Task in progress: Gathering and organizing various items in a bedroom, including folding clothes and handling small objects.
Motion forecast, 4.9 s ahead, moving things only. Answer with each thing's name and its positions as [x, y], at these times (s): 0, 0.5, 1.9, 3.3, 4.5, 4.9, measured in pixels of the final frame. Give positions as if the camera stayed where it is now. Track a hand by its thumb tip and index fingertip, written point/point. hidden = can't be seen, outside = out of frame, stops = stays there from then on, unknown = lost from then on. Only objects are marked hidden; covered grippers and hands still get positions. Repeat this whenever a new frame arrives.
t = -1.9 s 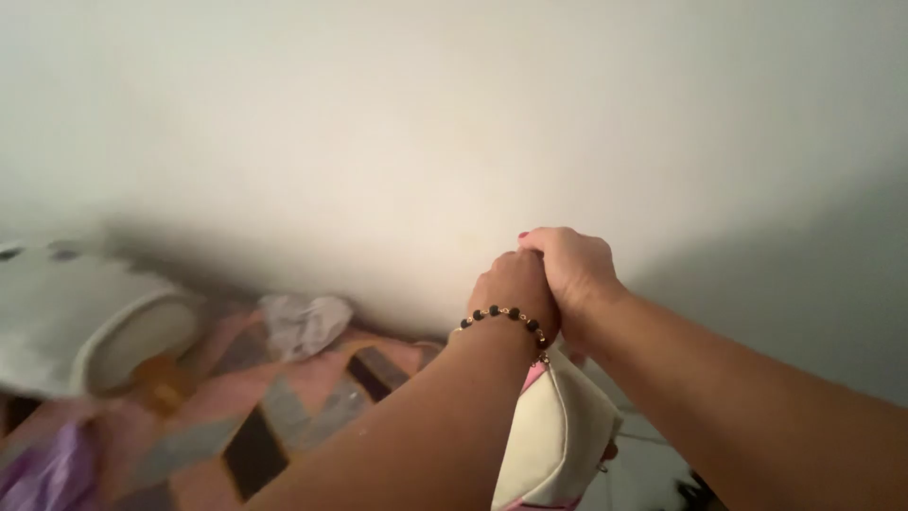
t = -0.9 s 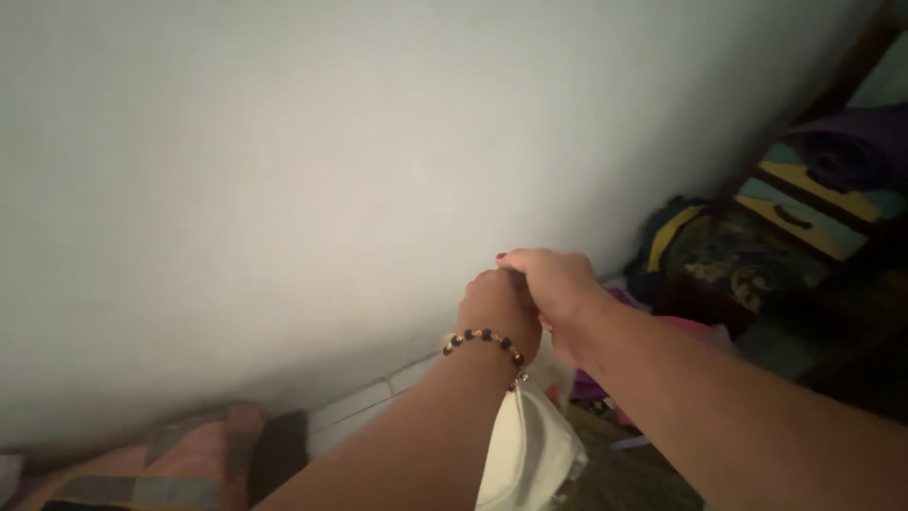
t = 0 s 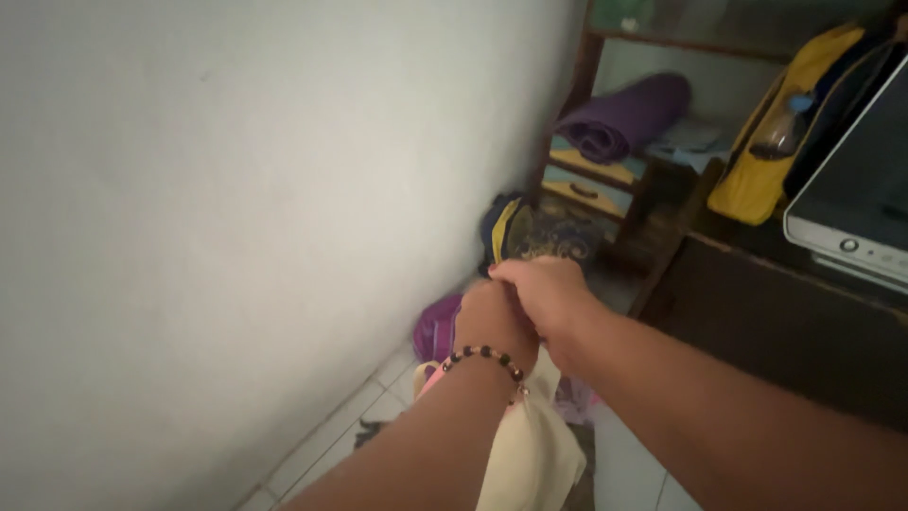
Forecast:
cream and pink backpack: [528, 447] [568, 417] [627, 317] [537, 317] [650, 287] [650, 287]
left hand: [527, 315]/[520, 302] [544, 285]/[540, 274] [555, 246]/[553, 252] [590, 321]/[564, 306] [589, 276]/[555, 281] [597, 268]/[564, 283]
right hand: [494, 267]/[496, 275] [524, 244]/[522, 252] [567, 215]/[558, 223] [555, 288]/[553, 302] [544, 263]/[538, 278] [542, 248]/[519, 253]

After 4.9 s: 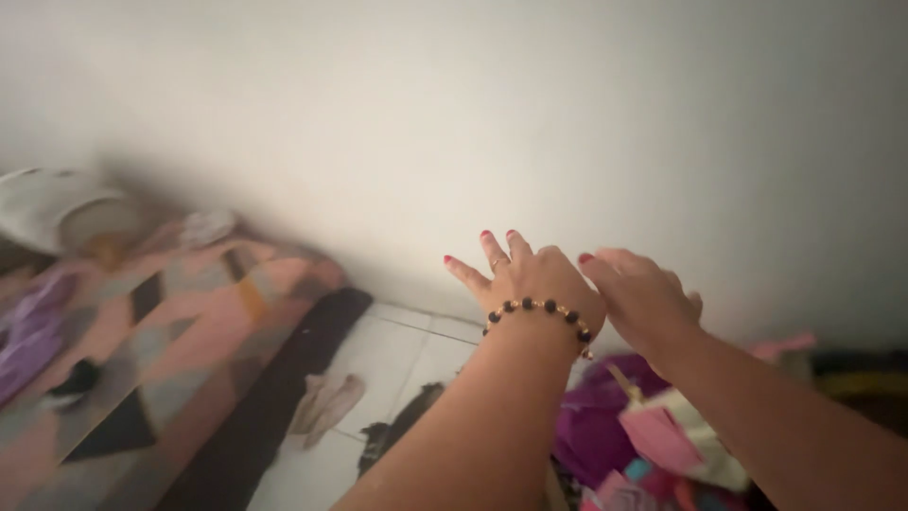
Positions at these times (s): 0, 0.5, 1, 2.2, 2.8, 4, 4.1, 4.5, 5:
left hand: [570, 299]/[551, 294] [490, 282]/[470, 255] [490, 300]/[473, 269] [448, 236]/[402, 203] [329, 188]/[307, 163] [264, 182]/[236, 141] [269, 202]/[250, 166] [283, 196]/[258, 155] [314, 208]/[279, 162]
right hand: [583, 263]/[592, 265] [497, 240]/[516, 220] [494, 248]/[511, 207] [461, 226]/[473, 159] [359, 189]/[373, 118] [285, 185]/[300, 131] [294, 202]/[304, 148] [307, 194]/[316, 148] [321, 193]/[329, 150]

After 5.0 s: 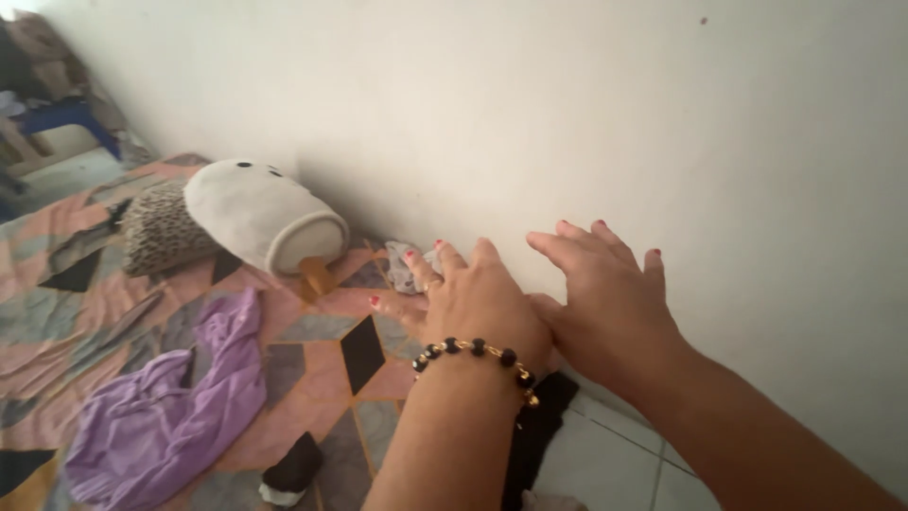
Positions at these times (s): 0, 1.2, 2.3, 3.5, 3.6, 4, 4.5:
left hand: [531, 336]/[474, 246] [527, 321]/[484, 266] [483, 483]/[430, 364] outside outside outside outside
right hand: [529, 303]/[537, 238] [524, 306]/[530, 244] [494, 447]/[507, 343] outside outside outside outside

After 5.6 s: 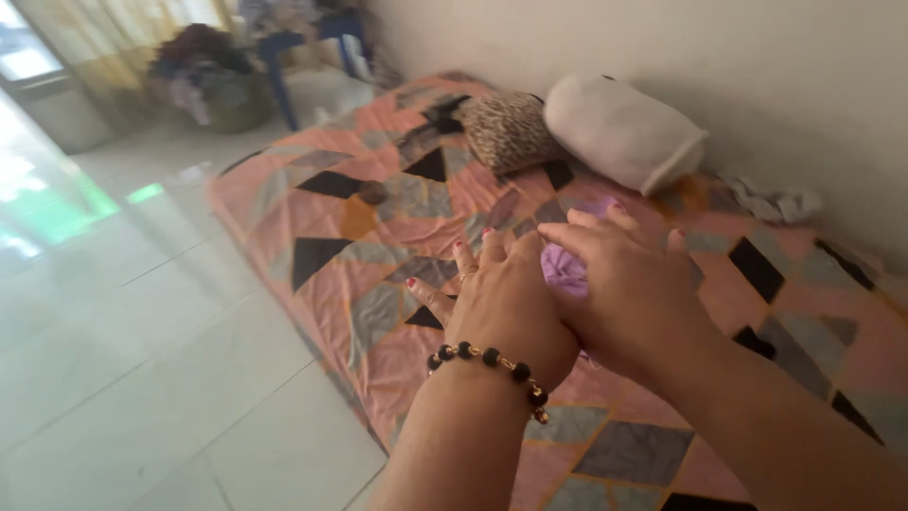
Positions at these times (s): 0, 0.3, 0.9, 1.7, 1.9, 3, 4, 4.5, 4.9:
lilac towel: [567, 260] [567, 260] [567, 260] [567, 260] [567, 260] [567, 260] [541, 286] [538, 252] [515, 269]
yellow wire hanger: hidden hidden hidden [561, 266] [561, 266] [561, 266] [564, 276] [551, 239] [527, 245]
left hand: [564, 335]/[534, 235] [487, 280]/[485, 208] [495, 273]/[511, 230] [500, 269]/[515, 241] [503, 266]/[517, 242] [498, 297]/[502, 285] [497, 318]/[496, 313] [506, 298]/[509, 292] [494, 303]/[496, 295]
right hand: [536, 293]/[551, 224] [478, 259]/[505, 201] [507, 269]/[527, 223] [501, 269]/[532, 240] [501, 270]/[534, 240] [535, 321]/[556, 301] [538, 339]/[536, 330] [510, 292]/[515, 288] [501, 300]/[506, 284]

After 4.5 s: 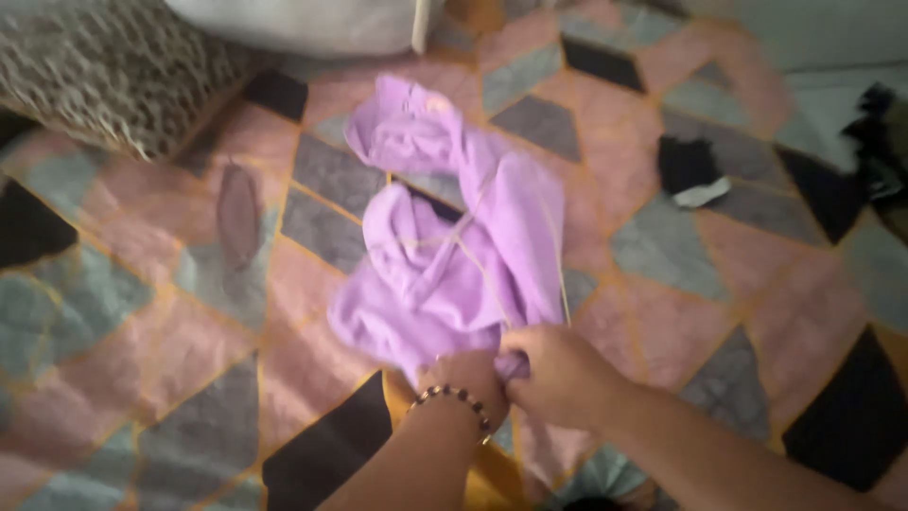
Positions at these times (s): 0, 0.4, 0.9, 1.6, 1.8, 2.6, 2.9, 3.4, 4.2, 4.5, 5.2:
lilac towel: [461, 241] [448, 320] [496, 413] hidden hidden hidden hidden hidden hidden hidden hidden
yellow wire hanger: [514, 248] [503, 313] [488, 366] hidden hidden hidden hidden hidden hidden hidden hidden
left hand: [506, 395]/[493, 367] [513, 449]/[493, 410] [516, 489]/[530, 449] unknown
right hand: [510, 385]/[507, 367] [526, 442]/[509, 402] outside/[550, 476] unknown

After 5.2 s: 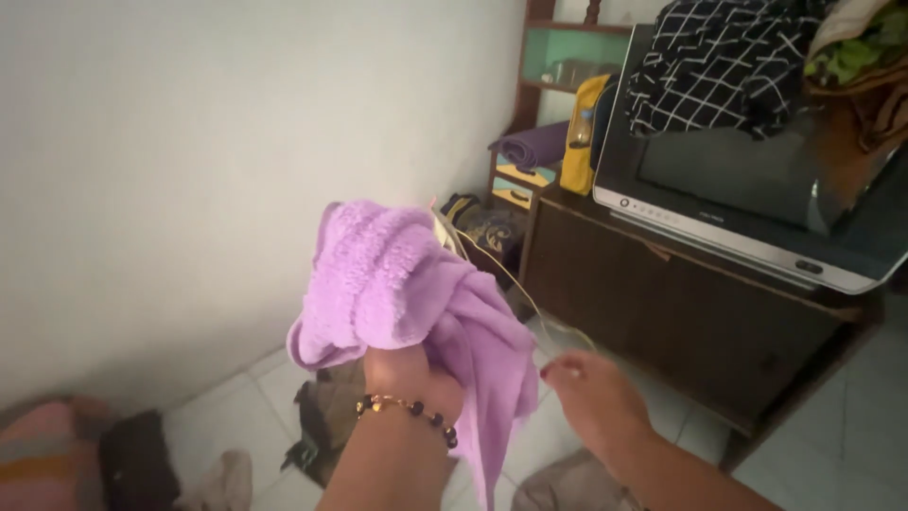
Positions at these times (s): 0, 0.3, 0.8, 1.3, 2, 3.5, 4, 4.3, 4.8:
lilac towel: [414, 305] [423, 237] [399, 170] [397, 131] [396, 127] [438, 150] stops
yellow wire hanger: [504, 277] [550, 328] [514, 263] [497, 239] [480, 214] [433, 158] [405, 161] [405, 159] [405, 149]
left hand: [409, 267]/[414, 279] [412, 215]/[419, 222] [396, 163]/[412, 168] [392, 137]/[410, 156] [388, 128]/[404, 140] [437, 199]/[440, 213] [443, 191]/[450, 193] stops
right hand: [553, 372]/[548, 377] [564, 366]/[561, 369] [494, 309]/[494, 302] [438, 229]/[452, 192] [485, 213]/[489, 218] [463, 197]/[457, 189] [443, 194]/[444, 181] [441, 191]/[449, 173] [439, 197]/[452, 175]

